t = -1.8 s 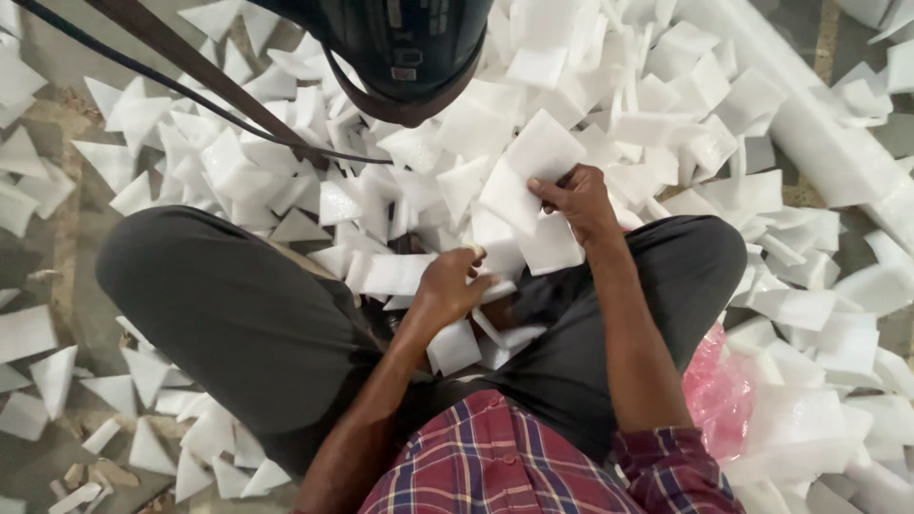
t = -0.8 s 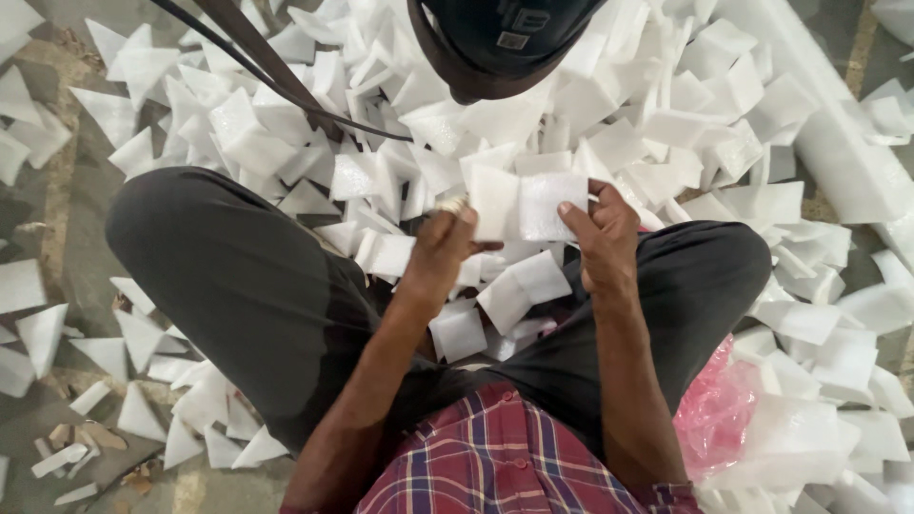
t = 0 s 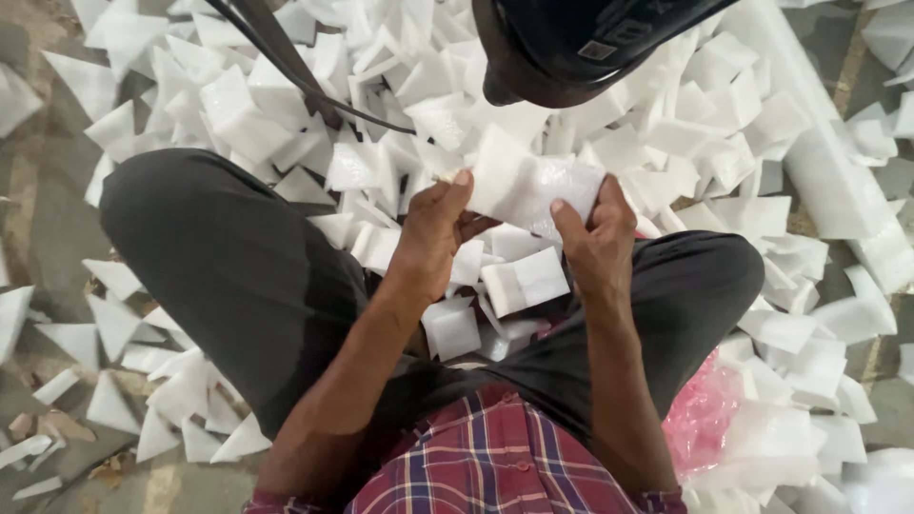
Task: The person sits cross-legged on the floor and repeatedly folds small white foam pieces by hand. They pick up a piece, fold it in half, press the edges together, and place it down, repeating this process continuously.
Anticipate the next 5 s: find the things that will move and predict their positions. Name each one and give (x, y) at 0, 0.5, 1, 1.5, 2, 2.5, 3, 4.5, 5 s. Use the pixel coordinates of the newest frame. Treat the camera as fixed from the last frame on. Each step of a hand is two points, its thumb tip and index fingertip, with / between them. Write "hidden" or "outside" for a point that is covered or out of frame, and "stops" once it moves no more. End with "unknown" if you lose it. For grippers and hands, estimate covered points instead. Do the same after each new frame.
folded white foam piece: (531, 186) (557, 176) (564, 220) (586, 251) (588, 254) (600, 256) (599, 274) (586, 237) (678, 176)
left hand: (461, 166)/(497, 178) (472, 169)/(507, 164) (510, 217)/(523, 203) (551, 248)/(554, 236) (568, 260)/(570, 218) (575, 300)/(592, 215) (562, 302)/(601, 228) (558, 236)/(550, 209) (496, 219)/(495, 192)
right hand: (557, 200)/(567, 177) (581, 189)/(582, 162) (606, 267)/(616, 241) (577, 278)/(578, 264) (601, 279)/(592, 264) (629, 282)/(597, 266) (611, 291)/(606, 258) (599, 256)/(629, 218) (714, 175)/(716, 171)

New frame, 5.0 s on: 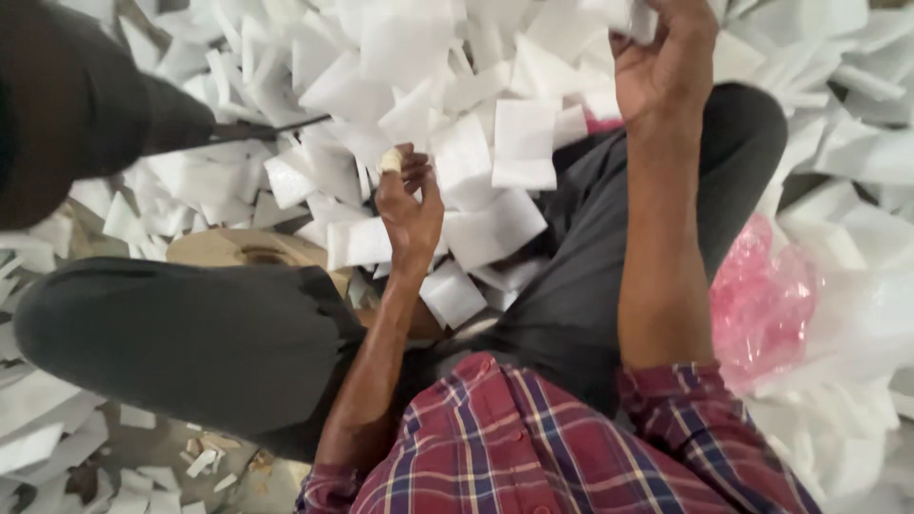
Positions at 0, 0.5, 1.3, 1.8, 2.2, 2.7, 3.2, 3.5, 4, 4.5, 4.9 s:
folded white foam piece: (621, 14) (626, 30) (625, 0) (626, 13) (610, 16) (575, 9) (531, 181) (492, 247) (470, 259) stops
flat white foam square: hidden hidden hidden hidden (468, 135) (478, 390) (431, 334) (401, 283) (423, 282) (429, 276) (422, 270)
folded white foam piece: (523, 144) (523, 144) (562, 55) (560, 97) stops
left hand: (430, 173)/(415, 147) (452, 187)/(437, 150) (533, 100)/(519, 65) (432, 148)/(401, 122) (457, 153)/(456, 129) (496, 358)/(514, 353) (427, 339)/(438, 305) (384, 287)/(394, 232) (417, 281)/(413, 221) (429, 289)/(417, 214) (425, 285)/(402, 216)
right hand: outside (676, 6)/(680, 5) outside outside outside (599, 23)/outside (538, 186)/(555, 100) (504, 265)/(531, 195) (484, 282)/(508, 206) (486, 275)/(506, 199) (477, 272)/(496, 195)

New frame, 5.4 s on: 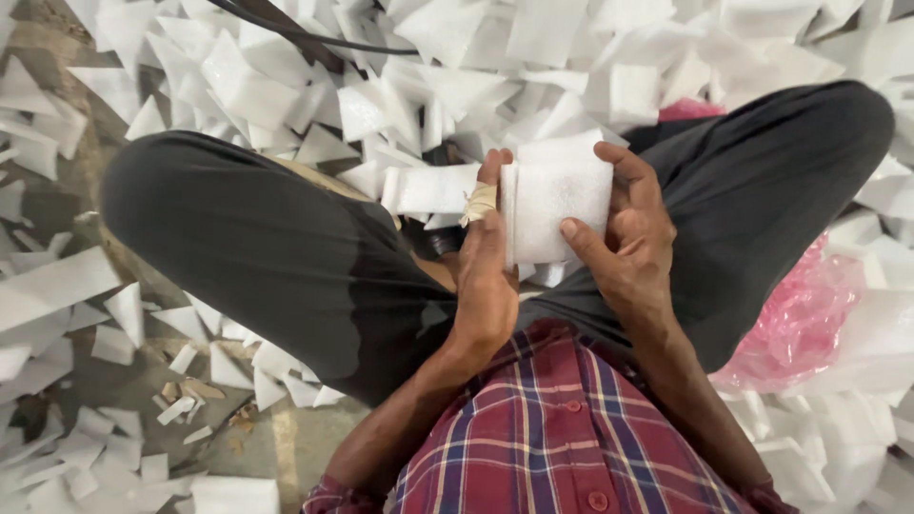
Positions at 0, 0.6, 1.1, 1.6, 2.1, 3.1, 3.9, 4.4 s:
folded white foam piece: (563, 200) (534, 133) outside (517, 173) (544, 199) (542, 221) (547, 129) (535, 140)
flat white foam square: (508, 214) (476, 146) outside (481, 178) (500, 200) (495, 199) (478, 133) (477, 141)
left hand: (490, 214)/(497, 157) (349, 163)/(454, 72) outside (435, 179)/(468, 129) (437, 212)/(486, 147) (485, 232)/(491, 174) (465, 120)/(466, 92) (475, 124)/(474, 96)
right hand: (569, 221)/(604, 148) (546, 147)/(581, 60) outside (515, 182)/(540, 118) (543, 214)/(562, 149) (589, 264)/(606, 182) (558, 97)/(552, 76) (549, 105)/(539, 83)

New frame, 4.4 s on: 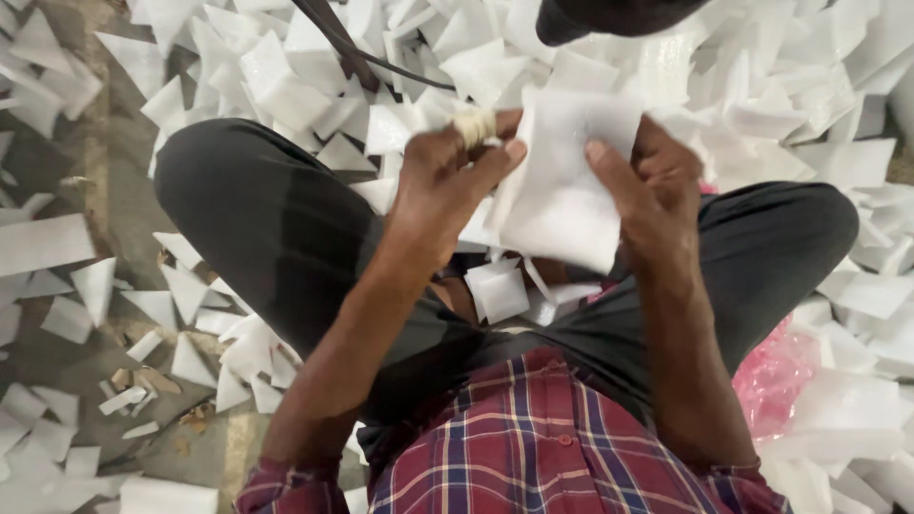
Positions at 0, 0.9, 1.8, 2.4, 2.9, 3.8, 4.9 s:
folded white foam piece: (571, 178) (580, 301) (589, 274) (570, 275) (564, 269) (572, 266) (573, 111)
flat white foam square: (514, 168) (536, 288) (549, 246) (524, 256) (522, 247) (527, 255) (515, 89)
left hand: (518, 153)/(516, 124) (545, 285)/(544, 241) (539, 276)/(519, 221) (533, 279)/(521, 224) (521, 266)/(516, 214) (489, 283)/(512, 224) (554, 125)/(517, 51)
right hand: (593, 149)/(584, 126) (590, 273)/(581, 257) (604, 282)/(611, 264) (583, 265)/(586, 233) (574, 256)/(572, 229) (575, 245)/(568, 222) (563, 65)/(569, 33)

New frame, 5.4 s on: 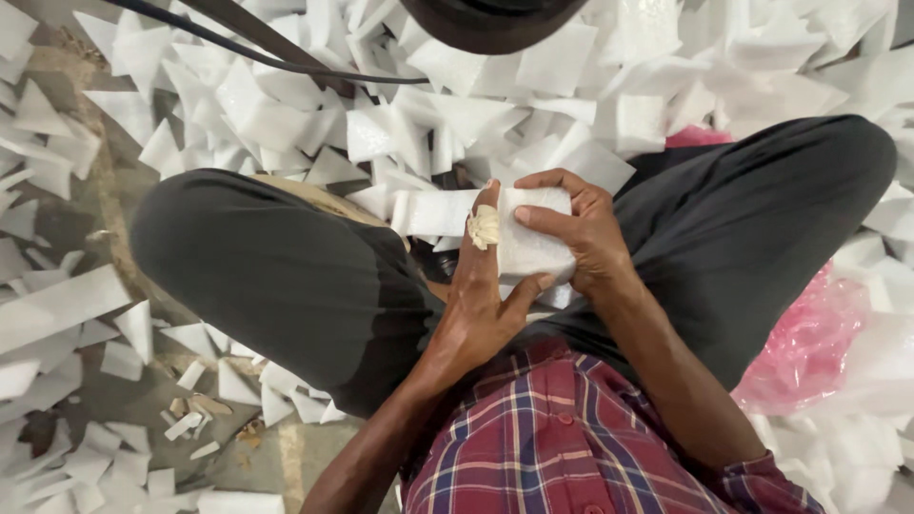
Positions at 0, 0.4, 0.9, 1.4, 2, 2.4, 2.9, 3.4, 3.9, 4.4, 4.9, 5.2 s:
folded white foam piece: (536, 233) (540, 255) (535, 242) (531, 220) (493, 112) (499, 129) (508, 226) (540, 225) (521, 154) (593, 291) (586, 313) (581, 310)
flat white foam square: (501, 231) (507, 254) (502, 241) (487, 229) (439, 111) (443, 134) (465, 240) (493, 220) (470, 154) (549, 279) (545, 298) (539, 296)
left hand: (543, 278)/(487, 189) (545, 293)/(500, 215) (547, 285)/(492, 206) (510, 267)/(459, 204) (457, 182)/(434, 136) (468, 214)/(444, 186) (462, 239)/(448, 198) (486, 223)/(475, 179) (472, 147)/(461, 97) (556, 282)/(552, 228) (548, 298)/(549, 257) (538, 293)/(544, 269)
right hand: (520, 214)/(520, 190) (521, 237)/(523, 216) (529, 227)/(521, 198) (541, 209)/(542, 175) (529, 145)/(510, 135) (537, 199)/(528, 180) (562, 271)/(553, 255) (551, 184)/(557, 121) (526, 111)/(528, 61) (614, 246)/(606, 219) (622, 285)/(619, 251) (615, 284)/(612, 252)

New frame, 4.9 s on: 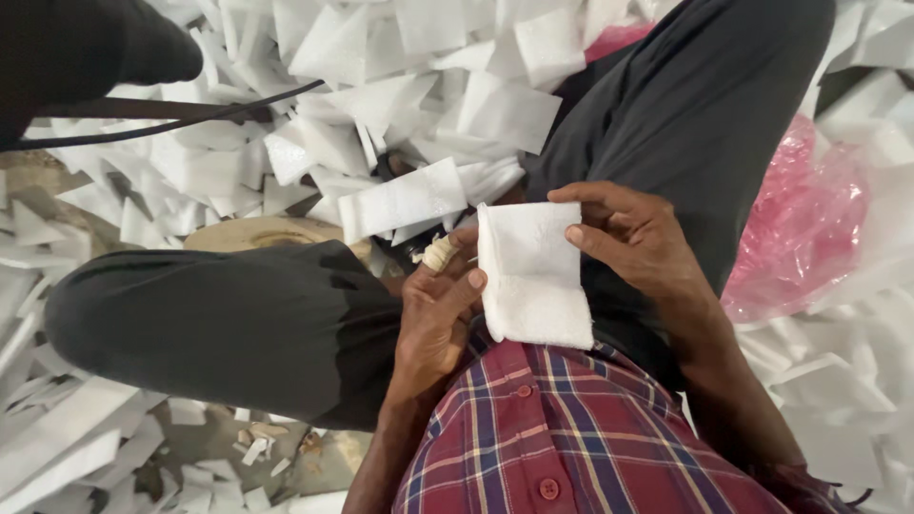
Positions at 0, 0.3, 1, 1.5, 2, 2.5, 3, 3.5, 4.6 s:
folded white foam piece: (550, 47) (550, 47) (550, 47) (550, 47) (490, 113) (451, 182) (271, 107) (413, 139) outside
left hand: (485, 274)/(480, 230) (476, 272)/(482, 242) (453, 227)/(470, 219) (479, 224)/(487, 223) (445, 213)/(467, 207) (413, 217)/(442, 206) (197, 162)/(261, 193) (335, 153)/(377, 130) (412, 141)/(385, 127)
right hand: (567, 231)/(554, 197) (562, 232)/(549, 200) outside (548, 23)/outside (488, 87)/(496, 83) (468, 162)/(469, 154) (312, 49)/(312, 13) (448, 111)/(444, 106) outside

